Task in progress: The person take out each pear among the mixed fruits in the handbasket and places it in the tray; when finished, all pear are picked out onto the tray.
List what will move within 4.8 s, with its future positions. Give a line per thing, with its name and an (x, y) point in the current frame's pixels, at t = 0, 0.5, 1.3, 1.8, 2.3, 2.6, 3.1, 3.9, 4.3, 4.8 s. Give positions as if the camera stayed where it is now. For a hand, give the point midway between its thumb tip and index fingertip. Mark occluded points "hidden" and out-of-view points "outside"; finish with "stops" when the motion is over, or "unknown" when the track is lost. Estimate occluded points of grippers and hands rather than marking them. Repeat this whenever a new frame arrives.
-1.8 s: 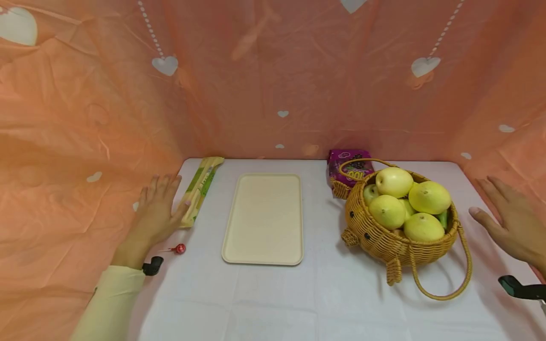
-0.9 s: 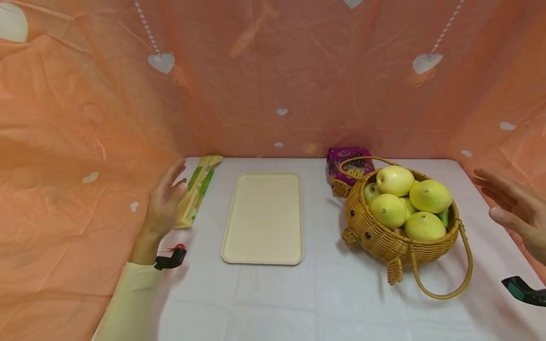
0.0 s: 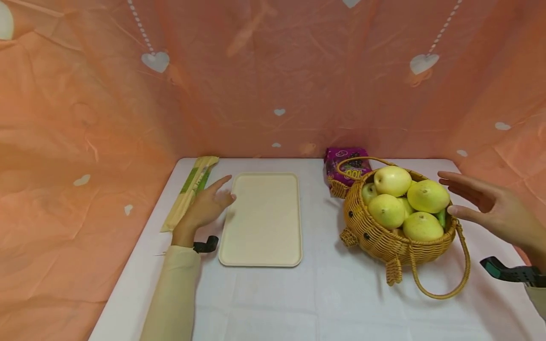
yellow pear: (428, 196) (428, 196) (439, 191) (401, 187) (324, 183) (286, 176) (259, 168) (247, 179) stops
left hand: (230, 186) (230, 197) stops
right hand: (441, 193) (428, 193) (435, 189) (401, 189) (321, 182) (283, 176) (257, 165) (244, 173) (246, 173) (255, 191)

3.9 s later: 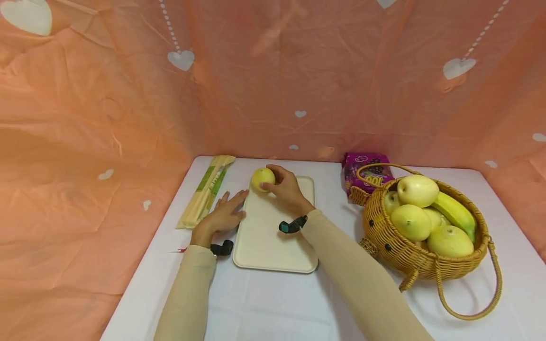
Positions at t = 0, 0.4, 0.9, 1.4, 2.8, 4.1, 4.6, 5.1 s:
yellow pear: (450, 242) (450, 242) (450, 242) (450, 242) (450, 242) (450, 242) (450, 237) (471, 213)
right hand: (260, 174) (262, 174) (272, 193) (320, 250) (455, 238) (441, 233) (433, 238) (467, 208)

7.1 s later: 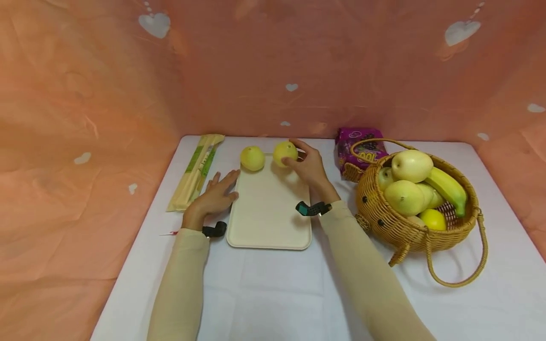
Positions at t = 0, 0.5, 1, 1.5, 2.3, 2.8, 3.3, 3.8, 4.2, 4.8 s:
yellow pear: (404, 198) (404, 198) (404, 198) (404, 198) (404, 198) (404, 198) (404, 198) (412, 194) (381, 188) (304, 183)
right hand: (282, 148) (277, 151) (282, 158) (300, 197) (442, 220) (430, 205) (406, 200) (413, 195) (386, 189) (305, 182)

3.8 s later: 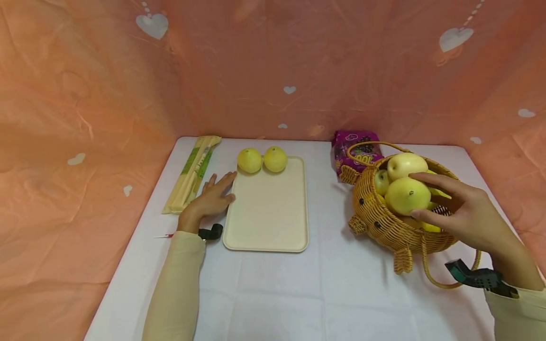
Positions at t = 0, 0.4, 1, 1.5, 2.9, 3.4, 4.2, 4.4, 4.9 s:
yellow pear: (408, 196) (378, 190) (302, 184) (265, 178) (247, 183) stops
right hand: (409, 197) (383, 191) (303, 183) (266, 175) (245, 179) (248, 181) (300, 218) (333, 230) (417, 223)

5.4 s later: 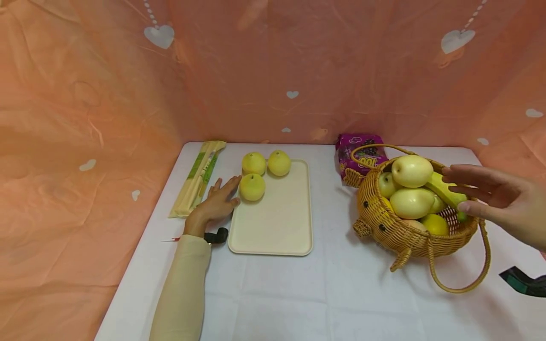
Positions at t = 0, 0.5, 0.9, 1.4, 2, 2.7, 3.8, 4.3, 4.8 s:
pale yellow pear: (412, 171) (412, 171) (412, 171) (413, 172) (421, 174) (437, 189) (309, 173) (283, 174) (282, 181)
right hand: (450, 187) (431, 170) (417, 168) (411, 173) (420, 175) (438, 190) (308, 173) (283, 171) (280, 178)

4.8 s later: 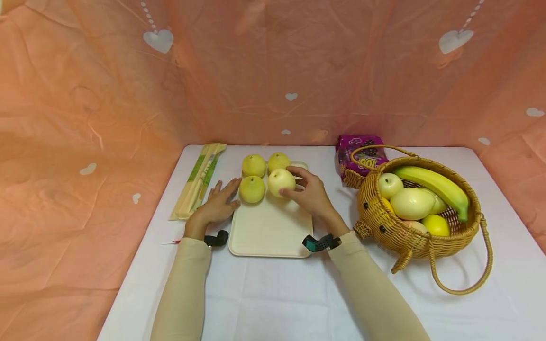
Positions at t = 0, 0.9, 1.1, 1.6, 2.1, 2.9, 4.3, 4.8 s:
pale yellow pear: (413, 203) (413, 203) (413, 203) (413, 203) (413, 203) (413, 203) (413, 205) (424, 198)
right hand: (279, 179) (277, 184) (281, 186) (307, 213) (399, 229) (418, 197) (401, 210) (416, 202)

